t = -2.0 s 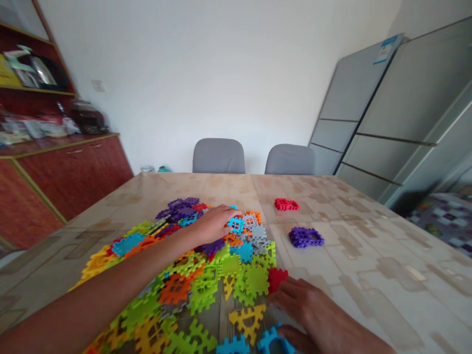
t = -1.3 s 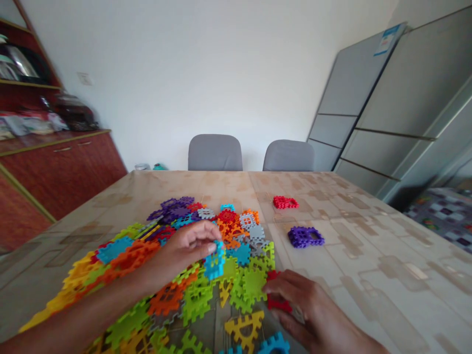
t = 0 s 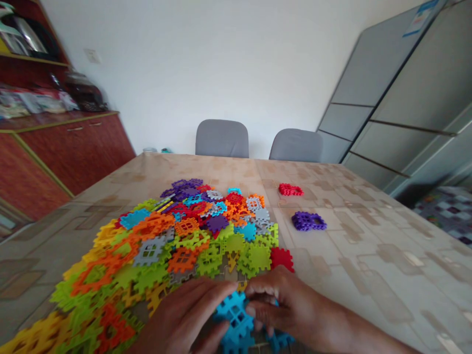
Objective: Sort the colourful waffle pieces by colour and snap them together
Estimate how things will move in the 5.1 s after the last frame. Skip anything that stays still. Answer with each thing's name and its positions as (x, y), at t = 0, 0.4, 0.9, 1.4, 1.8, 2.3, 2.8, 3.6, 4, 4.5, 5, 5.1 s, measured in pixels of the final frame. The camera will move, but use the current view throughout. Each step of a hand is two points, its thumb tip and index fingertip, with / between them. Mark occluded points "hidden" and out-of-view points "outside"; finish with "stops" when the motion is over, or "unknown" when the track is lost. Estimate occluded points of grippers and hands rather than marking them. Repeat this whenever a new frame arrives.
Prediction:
blue window waffle piece: (235, 313) (237, 327) (239, 327) (243, 332) (237, 329) (243, 330) (244, 326) (241, 325) (236, 315) stops
blue arch waffle stack: (279, 334) (279, 334) (280, 322) (275, 313) stops
solid blue waffle piece: (246, 231) (246, 231) (246, 231) (246, 231) (246, 231) (246, 231) (246, 231) (246, 231) (246, 231) (246, 231) (237, 237) (236, 235)
left hand: (226, 317)/(236, 289) (229, 315)/(249, 299) (232, 333)/(247, 297) outside/(260, 293) outside/(237, 294) (242, 348)/(251, 296) outside/(248, 295) (233, 324)/(246, 299) (232, 307)/(243, 296) (189, 264)/(200, 247) (136, 220)/(142, 217) (137, 219)/(145, 215)
right hand: (240, 317)/(253, 329) (260, 306)/(256, 315) (278, 316)/(270, 301) outside/(262, 298) outside/(264, 298) outside/(263, 294) outside/(264, 302) (281, 346)/(263, 301) (283, 332)/(264, 301) (258, 238)/(246, 234) (246, 235)/(231, 237) (244, 233)/(230, 237)

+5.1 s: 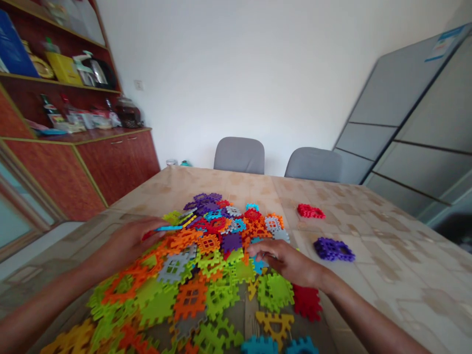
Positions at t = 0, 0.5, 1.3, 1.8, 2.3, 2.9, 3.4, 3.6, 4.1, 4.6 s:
blue arch waffle stack: (302, 347) (302, 347) (302, 347) (302, 347) (302, 347) (302, 347) (302, 347) (302, 347) (302, 347) outside
blue arch waffle piece: (252, 207) (252, 207) (252, 207) (249, 209) (253, 208) (323, 307) (316, 346) (316, 346) outside outside
solid blue waffle piece: (258, 258) (249, 256) (261, 254) stops
solid blue waffle piece: (169, 228) (181, 232) stops
left hand: (167, 231)/(172, 228) (223, 299)/(245, 269) (207, 251)/(218, 255) (208, 270)/(226, 257) (213, 278)/(236, 276) outside/(276, 341) outside/(285, 334) outside/(284, 335) outside/(285, 339) outside/(277, 343)
right hand: (265, 256)/(251, 258) (255, 256)/(239, 245) (262, 244)/(255, 248) (246, 216)/(246, 211) (251, 207)/(253, 202) (332, 316)/(317, 315) outside/(303, 315) outside/(296, 312) (319, 339)/(288, 338) outside/(318, 353)

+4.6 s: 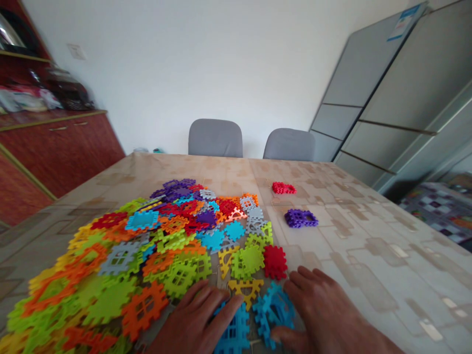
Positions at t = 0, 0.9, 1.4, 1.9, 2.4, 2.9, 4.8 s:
blue window waffle piece: (233, 331) (233, 331) (245, 268) (251, 231) (256, 208) (266, 194) (324, 189)
blue arch waffle stack: (271, 323) (273, 321) (277, 310) (314, 202) (311, 195) (309, 190) (311, 190)
blue arch waffle piece: (278, 308) (273, 317) (276, 308) (313, 200) (311, 193) (309, 188) (311, 187)
right hand: (274, 340)/(282, 302) outside/(260, 294) (285, 337)/(265, 292) (314, 211)/(311, 204) (309, 198)/(308, 194) (306, 191)/(304, 187) (321, 186)/(323, 185)

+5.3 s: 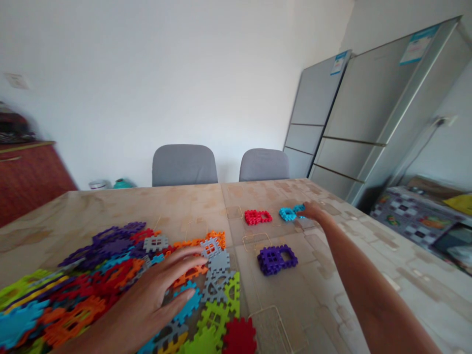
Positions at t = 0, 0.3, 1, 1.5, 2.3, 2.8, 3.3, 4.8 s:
blue window waffle piece: (299, 210) (298, 210) (296, 212) (295, 214) (293, 219) stops
solid blue waffle piece: (189, 299) (189, 299) (189, 299) (189, 299) (190, 300) outside outside outside
solid blue waffle piece: (142, 333) (142, 333) (142, 333) (142, 333) (152, 337) (145, 336) outside outside
solid blue waffle piece: (16, 325) (16, 325) (16, 325) (16, 325) (16, 325) (16, 325) (16, 325) (2, 331)
left hand: (190, 285)/(206, 262) (188, 287)/(204, 265) (173, 295)/(194, 269) (99, 316)/(127, 289) outside/(165, 337) outside/(160, 332) outside/(174, 324) outside/(28, 284)

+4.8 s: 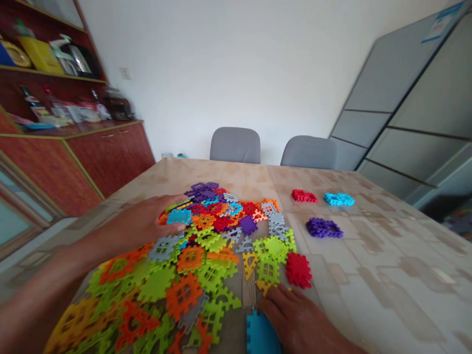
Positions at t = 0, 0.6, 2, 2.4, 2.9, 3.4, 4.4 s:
solid blue waffle piece: (179, 216) (183, 206) (224, 308) (224, 308) (224, 308) (224, 319) (228, 341)
left hand: (186, 220)/(189, 197) (183, 206)/(189, 205) (181, 251)/(193, 234) (177, 242)/(186, 231) (181, 239)/(199, 227) (215, 329)/(248, 287) outside/(244, 310)
right hand: (265, 326)/(259, 317) (272, 339)/(259, 300) (237, 224)/(235, 221) (249, 241)/(242, 240) (253, 322)/(250, 313) outside/(257, 297) outside/(260, 314)

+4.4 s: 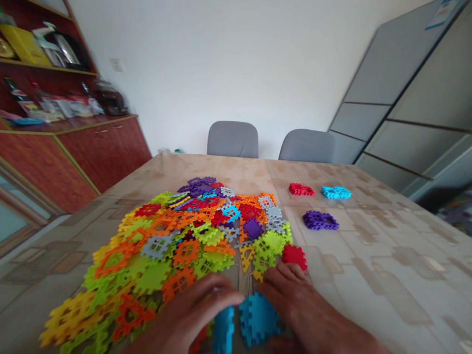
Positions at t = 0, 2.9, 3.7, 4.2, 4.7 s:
solid blue waffle piece: (258, 320) hidden (334, 201) stops
solid blue waffle piece: (258, 316) hidden (335, 199) stops
solid blue waffle piece: (224, 329) hidden (335, 197) stops

